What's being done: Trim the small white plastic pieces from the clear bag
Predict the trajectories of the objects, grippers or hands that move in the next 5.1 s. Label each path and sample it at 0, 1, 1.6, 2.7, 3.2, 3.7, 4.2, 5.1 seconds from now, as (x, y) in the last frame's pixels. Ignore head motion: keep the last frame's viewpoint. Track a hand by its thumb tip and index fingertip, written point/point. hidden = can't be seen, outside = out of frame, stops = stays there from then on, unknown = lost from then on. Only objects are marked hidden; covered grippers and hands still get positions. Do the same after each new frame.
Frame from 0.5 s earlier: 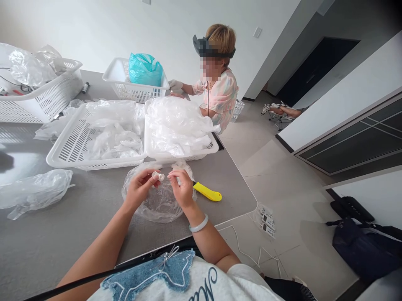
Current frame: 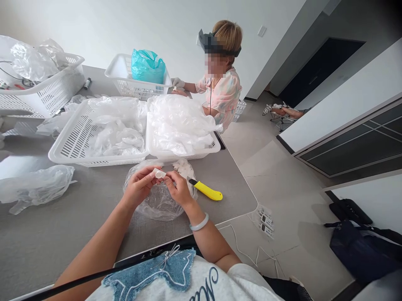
small white plastic piece: (160, 174) (163, 177) (156, 174) (162, 180) (158, 184) (159, 184) (159, 183) hidden
crumpled translucent white plastic bag: (117, 140) (117, 140) (117, 140) (117, 140) (117, 140) (117, 143) (118, 148) (137, 204)
left hand: (156, 173)/(161, 169) (164, 176)/(167, 175) (160, 172)/(157, 170) (135, 135)/(132, 133) unknown
right hand: (164, 177)/(160, 180) (169, 180)/(157, 180) (167, 180)/(156, 176) (165, 174)/(160, 179) (160, 178)/(158, 184) (160, 178)/(157, 182) (165, 177)/(155, 178) (161, 197)/(155, 192)

